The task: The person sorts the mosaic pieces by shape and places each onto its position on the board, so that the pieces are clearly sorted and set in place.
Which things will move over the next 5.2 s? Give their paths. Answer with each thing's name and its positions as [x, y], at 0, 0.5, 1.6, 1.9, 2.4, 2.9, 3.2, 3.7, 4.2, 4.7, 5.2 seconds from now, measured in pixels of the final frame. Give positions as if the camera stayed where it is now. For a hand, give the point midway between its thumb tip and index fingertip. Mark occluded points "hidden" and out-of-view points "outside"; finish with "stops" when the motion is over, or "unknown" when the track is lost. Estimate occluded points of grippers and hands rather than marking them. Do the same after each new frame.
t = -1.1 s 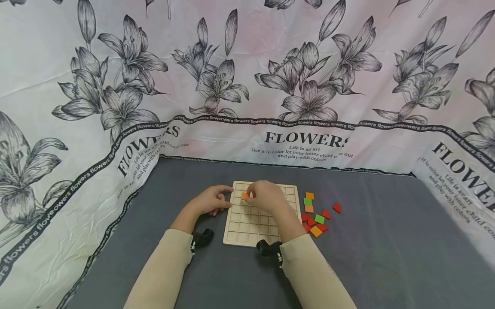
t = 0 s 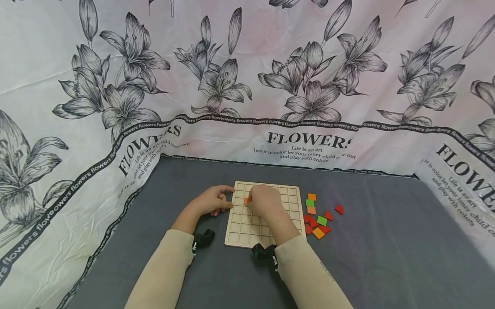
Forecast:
green square tile: [310, 203] [310, 203] [310, 203] [310, 203] [310, 202] [310, 202] [311, 201] [312, 192] [295, 182] [272, 188] [259, 197]
right hand: [254, 202] [251, 201] [298, 188] [307, 192] [313, 201] [314, 200] [315, 200] [317, 193] [300, 184] [278, 188] [263, 196]

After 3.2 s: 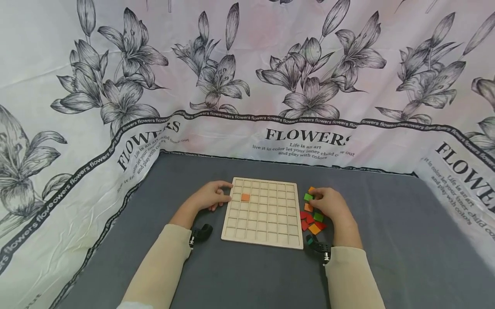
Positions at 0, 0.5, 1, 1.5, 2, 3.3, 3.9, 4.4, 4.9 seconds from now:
green square tile: [308, 197] [309, 189] [291, 179] [269, 184] [256, 193] [254, 198] stops
right hand: [312, 196] [314, 190] [297, 180] [275, 185] [260, 192] [266, 194] [306, 184] [319, 192] [318, 186]

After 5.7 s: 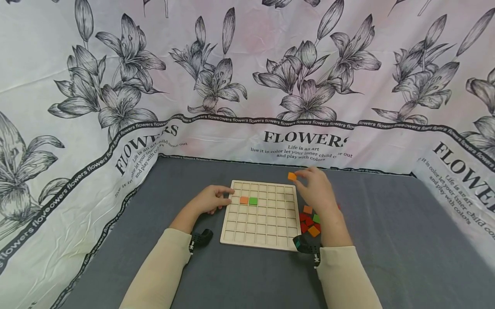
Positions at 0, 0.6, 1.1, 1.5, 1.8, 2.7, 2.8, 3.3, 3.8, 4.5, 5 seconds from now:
orange square tile: [292, 176] [269, 187] [264, 198] [263, 201] stops
right hand: [298, 178] [275, 187] [270, 197] [269, 200] [268, 202] [243, 211] [243, 211] [256, 197] [279, 183] [309, 189] [314, 209]

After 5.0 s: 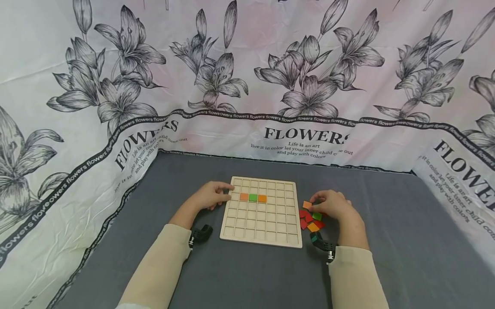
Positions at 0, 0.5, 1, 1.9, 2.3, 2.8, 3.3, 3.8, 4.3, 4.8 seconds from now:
peach square tile: [307, 205] [311, 192] [299, 182] [272, 195] [271, 199] stops
right hand: [313, 206] [317, 193] [305, 184] [278, 195] [277, 199] [277, 200] [294, 188] [314, 189] [321, 212] [319, 208]

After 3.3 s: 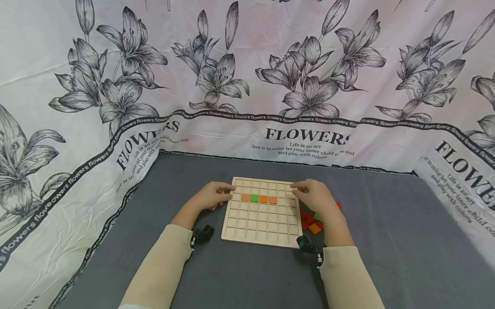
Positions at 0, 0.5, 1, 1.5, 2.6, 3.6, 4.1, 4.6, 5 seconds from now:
green square tile: [318, 216] [318, 216] [318, 215] [317, 207] [282, 200] stops
right hand: [295, 189] [315, 190] [323, 213] [320, 209] [286, 199] [288, 196] [318, 226] [320, 228] [324, 225]

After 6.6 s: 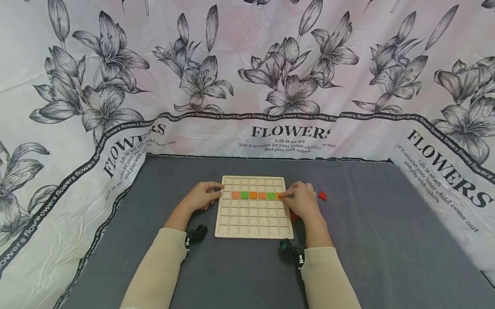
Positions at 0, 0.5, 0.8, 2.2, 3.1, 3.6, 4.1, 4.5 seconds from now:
red trapezoid tile: [323, 196] [322, 194] [323, 195] [312, 177] [260, 184] [240, 199] [236, 203] [235, 203]
right hand: [285, 197] [322, 192] [324, 195] [317, 178] [266, 184] [246, 200] [242, 205] [242, 206]

